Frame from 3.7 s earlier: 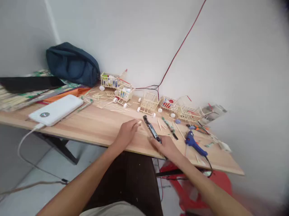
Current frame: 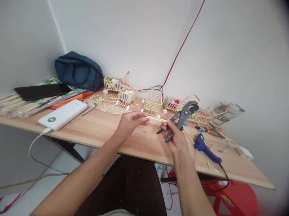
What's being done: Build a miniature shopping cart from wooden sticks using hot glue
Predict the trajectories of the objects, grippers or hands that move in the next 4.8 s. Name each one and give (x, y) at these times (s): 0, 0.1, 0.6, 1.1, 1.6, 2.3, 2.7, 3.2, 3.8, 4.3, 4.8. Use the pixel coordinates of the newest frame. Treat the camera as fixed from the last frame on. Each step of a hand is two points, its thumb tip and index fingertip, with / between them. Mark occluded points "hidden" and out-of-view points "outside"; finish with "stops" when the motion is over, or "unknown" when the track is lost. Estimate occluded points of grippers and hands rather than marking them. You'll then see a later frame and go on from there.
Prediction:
dark grey hand cutter: (182, 118) (182, 119) (181, 120) (184, 123) (190, 126) (183, 130) (172, 131) (165, 135) (166, 138) (164, 137) (169, 129)
pair of thin wooden sticks: (156, 119) (156, 119) (156, 119) (157, 119) (158, 121) (157, 125) (155, 125) (151, 136) (150, 141) (148, 142) (151, 137)
left hand: (148, 119)/(148, 116) (149, 119)/(148, 116) (149, 116)/(146, 117) (156, 118)/(154, 122) (160, 120)/(157, 125) (160, 121)/(158, 128) (160, 123)/(160, 130) (160, 136)/(159, 139) (158, 143)/(155, 144) (156, 141)/(156, 143) (157, 134)/(157, 135)
right hand: (166, 119)/(169, 123) (166, 119)/(170, 123) (167, 121)/(167, 122) (168, 124)/(168, 122) (169, 127)/(171, 126) (162, 134)/(162, 135) (160, 137)/(156, 139) (172, 144)/(167, 153) (172, 148)/(167, 153) (167, 146)/(169, 153) (161, 145)/(161, 136)

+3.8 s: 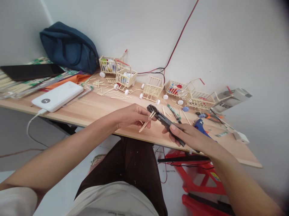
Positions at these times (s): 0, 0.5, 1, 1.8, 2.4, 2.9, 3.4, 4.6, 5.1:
dark grey hand cutter: (164, 121) (162, 120) (168, 112) (160, 117) (167, 123) (162, 122) (160, 123) (155, 123) (152, 119)
pair of thin wooden sticks: (147, 122) (146, 124) (149, 119) (153, 121) (148, 127) (146, 126) (144, 127) (142, 128) (139, 124)
left hand: (156, 124)/(153, 125) (154, 123)/(154, 124) (155, 116)/(155, 117) (161, 117)/(156, 119) (158, 126)/(153, 129) (154, 126)/(152, 128) (152, 127)/(151, 129) (150, 130)/(148, 131) (146, 124)/(143, 126)
right hand: (170, 129)/(165, 135) (165, 127)/(167, 136) (159, 127)/(160, 119) (151, 129)/(157, 123) (173, 129)/(166, 134) (168, 131)/(167, 135) (167, 130)/(164, 136) (160, 128)/(170, 141) (153, 125)/(165, 134)

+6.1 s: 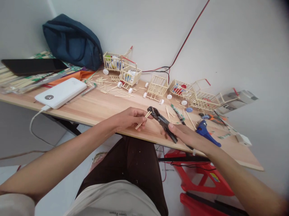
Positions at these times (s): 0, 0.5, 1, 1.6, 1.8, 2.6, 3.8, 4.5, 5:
dark grey hand cutter: (163, 122) (162, 119) (160, 118) (159, 119) (159, 120) (163, 101) (175, 97) (177, 99) (172, 103)
pair of thin wooden sticks: (143, 121) (146, 122) (145, 122) (145, 123) (144, 123) (149, 123) (156, 116) (156, 118) (155, 120)
left hand: (150, 120)/(154, 119) (153, 121)/(156, 121) (153, 121)/(156, 121) (153, 122)/(154, 122) (152, 122)/(154, 122) (157, 121)/(157, 124) (154, 125)/(150, 128) (151, 126)/(148, 128) (145, 125)/(147, 126)
right hand: (169, 125)/(169, 140) (167, 125)/(171, 137) (165, 126)/(174, 136) (162, 127)/(173, 137) (161, 127)/(172, 137) (155, 113)/(161, 122) (163, 107)/(164, 113) (165, 110)/(166, 114) (164, 114)/(167, 120)

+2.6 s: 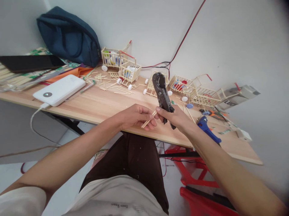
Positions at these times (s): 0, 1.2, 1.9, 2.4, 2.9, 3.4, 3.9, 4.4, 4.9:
dark grey hand cutter: (163, 97) (175, 92) (177, 94) (172, 99) (171, 98) (167, 102) (163, 103) (160, 109) (158, 111)
pair of thin wooden sticks: (149, 119) (156, 112) (156, 114) (155, 116) (153, 114) (150, 106) (141, 100) (148, 107) (149, 108)
left hand: (157, 117)/(158, 120) (154, 121)/(150, 124) (151, 122)/(148, 125) (145, 122)/(147, 122) (149, 117)/(145, 119) (147, 101)/(147, 100) (145, 99)/(147, 103) (149, 104)/(151, 112) (149, 104)/(149, 113)
right hand: (154, 109)/(161, 118) (163, 103)/(164, 109) (165, 105)/(166, 110) (164, 110)/(167, 116) (163, 108)/(166, 117) (156, 107)/(157, 115) (160, 108)/(157, 117) (166, 115)/(157, 121) (164, 118)/(157, 124)

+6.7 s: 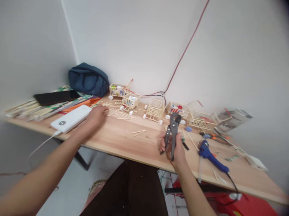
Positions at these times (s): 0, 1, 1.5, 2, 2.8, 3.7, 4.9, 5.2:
dark grey hand cutter: (173, 132) (170, 131) (170, 131) (170, 131) (170, 132) (170, 130) (197, 144) (196, 142)
right hand: (177, 132)/(161, 137) (177, 132)/(162, 137) (177, 133)/(161, 137) (176, 132)/(160, 136) (176, 132)/(160, 136) (176, 131)/(161, 136) (205, 145)/(185, 141) (202, 144)/(183, 140)

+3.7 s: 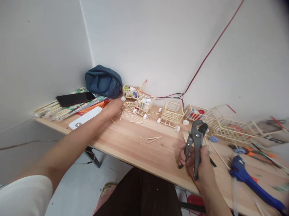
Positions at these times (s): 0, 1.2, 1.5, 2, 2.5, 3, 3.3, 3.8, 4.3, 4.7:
dark grey hand cutter: (196, 143) (237, 165) (234, 162) (233, 161) (233, 160) (235, 160) (235, 160) (234, 162) (222, 154) (201, 149)
short single wooden stick: hidden (222, 109) (225, 109) (227, 110) (225, 111) (224, 112) (224, 112) (231, 118) (193, 147) (180, 144)
left hand: (118, 109)/(120, 110) (223, 114)/(222, 114) (228, 113)/(225, 113) (229, 114)/(227, 113) (229, 114)/(226, 113) (225, 115)/(228, 114) (224, 115)/(226, 113) (227, 122)/(230, 119) (203, 153)/(193, 148) (188, 150)/(180, 150)
right hand: (206, 146)/(183, 148) (250, 169)/(218, 159) (245, 166)/(215, 158) (248, 166)/(213, 158) (248, 166)/(212, 158) (249, 166)/(213, 159) (250, 167)/(212, 157) (243, 163)/(214, 157) (200, 152)/(193, 146) (183, 150)/(178, 152)

